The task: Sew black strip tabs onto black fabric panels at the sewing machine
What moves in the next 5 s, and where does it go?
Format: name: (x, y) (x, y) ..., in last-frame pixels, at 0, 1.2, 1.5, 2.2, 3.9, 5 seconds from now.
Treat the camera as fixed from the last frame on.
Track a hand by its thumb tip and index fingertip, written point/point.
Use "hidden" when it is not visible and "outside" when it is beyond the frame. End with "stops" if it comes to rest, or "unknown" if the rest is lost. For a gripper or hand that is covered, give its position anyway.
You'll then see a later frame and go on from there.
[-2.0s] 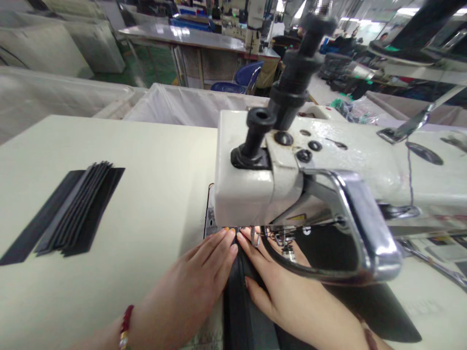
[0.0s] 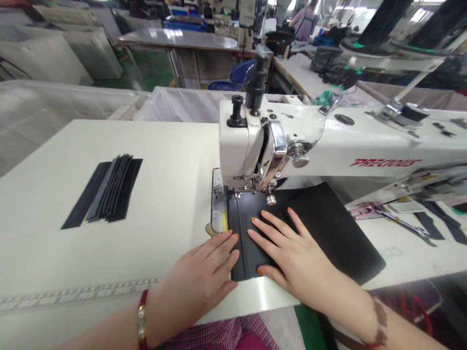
black fabric panel: (310, 228) (301, 210) (298, 209) (297, 205) (307, 211) (307, 211)
short black tab: hidden hidden hidden hidden (413, 314) (242, 252)
left hand: (234, 275)/(238, 254) (233, 246)/(237, 230) (231, 238)/(236, 223) (231, 234)/(235, 219) (310, 324)/(326, 294) (236, 255)/(240, 258)
right hand: (259, 264)/(249, 233) (257, 241)/(248, 211) (255, 231)/(248, 204) (255, 229)/(249, 202) (419, 304)/(408, 293) (249, 250)/(252, 252)

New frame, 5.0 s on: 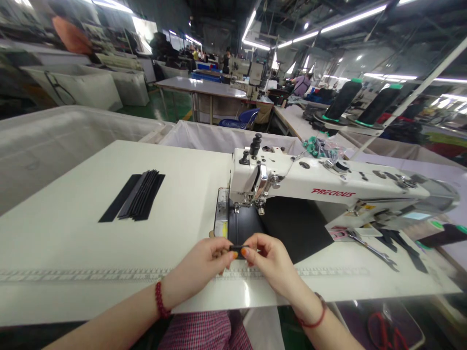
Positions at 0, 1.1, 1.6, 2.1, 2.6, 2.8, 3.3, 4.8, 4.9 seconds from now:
black fabric panel: (281, 226) (281, 226) (281, 226) (285, 217) (282, 214) (280, 214) (280, 214) stops
short black tab: (237, 250) (237, 213) (241, 220) (236, 216) (234, 214) (233, 213) (233, 219) hidden hidden
left hand: (233, 252)/(235, 257) (229, 217)/(233, 216) (225, 234)/(237, 231) (229, 222)/(236, 217) (229, 214)/(230, 220) (230, 213)/(231, 218) (229, 220)/(236, 216) (233, 243)/(236, 225) (233, 241)/(236, 224)
right hand: (243, 247)/(245, 251) (244, 220)/(246, 223) (245, 221)/(244, 216) (246, 222)/(241, 221) (246, 218)/(241, 217) (246, 218)/(241, 215) stops

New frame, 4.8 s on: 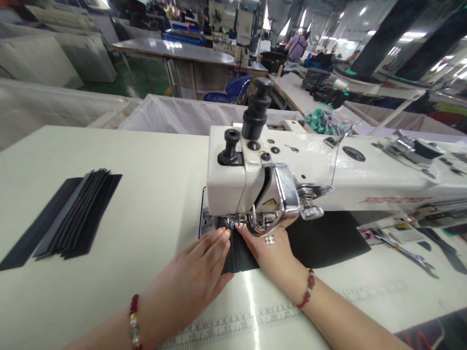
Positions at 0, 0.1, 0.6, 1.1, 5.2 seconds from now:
black fabric panel: (303, 239) (301, 237) (303, 235) (299, 232) (263, 279)
left hand: (227, 270)/(229, 242) (227, 267)/(229, 240) (228, 255)/(228, 232) (220, 265)/(226, 239) outside/(230, 315)
right hand: (244, 229)/(237, 228) (245, 226)/(238, 225) (248, 225)/(242, 231) (246, 222)/(242, 218) (303, 277)/(311, 242)

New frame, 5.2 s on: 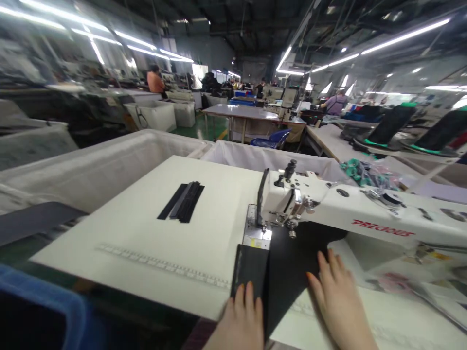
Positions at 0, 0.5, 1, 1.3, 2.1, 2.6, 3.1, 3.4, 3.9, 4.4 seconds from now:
black fabric panel: (286, 267) (293, 258) (300, 249) (310, 263) (308, 268) (307, 271) (306, 267) (306, 267) (308, 269) (286, 270)
long black fabric strip: (172, 201) (172, 201) (176, 193) (161, 199) (228, 288) (258, 289) (261, 283) (261, 283) (263, 279) (263, 270)
left hand: (257, 320)/(258, 298) (195, 239)/(201, 224) (174, 203)/(172, 197) (169, 204)/(167, 200) (205, 314)/(238, 281) (250, 277)/(262, 270) (249, 274)/(264, 266) (247, 272)/(264, 265) (248, 273)/(263, 264) (245, 259)/(263, 249)

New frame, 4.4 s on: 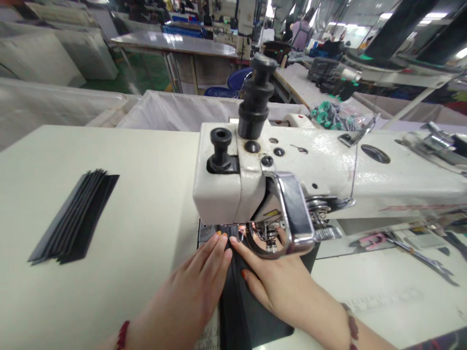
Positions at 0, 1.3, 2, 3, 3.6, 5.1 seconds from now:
black fabric panel: (266, 277) (272, 246) (271, 245) (264, 254) (255, 256) hidden
long black fabric strip: (232, 292) (228, 273) (228, 269) (228, 268) (226, 256) hidden
left hand: (203, 281)/(231, 253) outside/(232, 311) (221, 343)/(229, 312) (223, 326)/(229, 297) (220, 291)/(226, 269) unknown
right hand: (246, 270)/(233, 239) (255, 292)/(243, 253) (255, 293)/(244, 253) (252, 283)/(244, 242) (248, 258)/(247, 230) (358, 279)/(346, 260)

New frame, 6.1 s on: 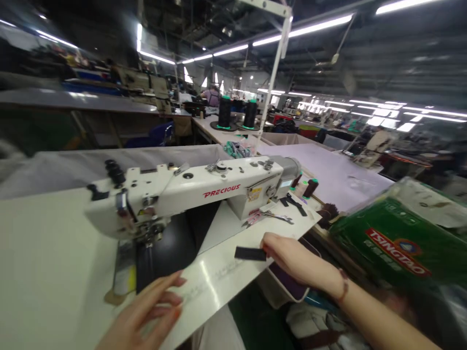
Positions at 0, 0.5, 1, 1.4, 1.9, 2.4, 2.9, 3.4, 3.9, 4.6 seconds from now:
black fabric panel: (168, 248) (168, 248) (168, 248) (168, 248) (168, 248) (168, 248) (168, 248) (161, 250) (154, 255) (152, 253)
long black fabric strip: (144, 264) (144, 264) (144, 264) (144, 264) (144, 264) (144, 264) (144, 264) (139, 256) (140, 273) (138, 272)
short black tab: (250, 254) (133, 319) (126, 323) (138, 293) (154, 255) (154, 256) (145, 252) (145, 253) (133, 250) (133, 250)
left hand: (171, 306)/(186, 274) (113, 342)/(132, 333) (117, 335)/(124, 336) (134, 299)/(132, 313) (143, 281)/(149, 267) (141, 285)/(149, 268) (125, 266)/(140, 255) (133, 286)/(149, 269) (126, 254)/(136, 255) (125, 255)/(135, 254)
right hand: (270, 247)/(266, 251) (146, 325)/(142, 293) (127, 327)/(131, 337) (146, 291)/(146, 295) (170, 246)/(169, 251) (167, 249)/(166, 255) (164, 246)/(163, 252) (157, 258)/(153, 260) (157, 250)/(157, 253) (152, 247)/(149, 249)

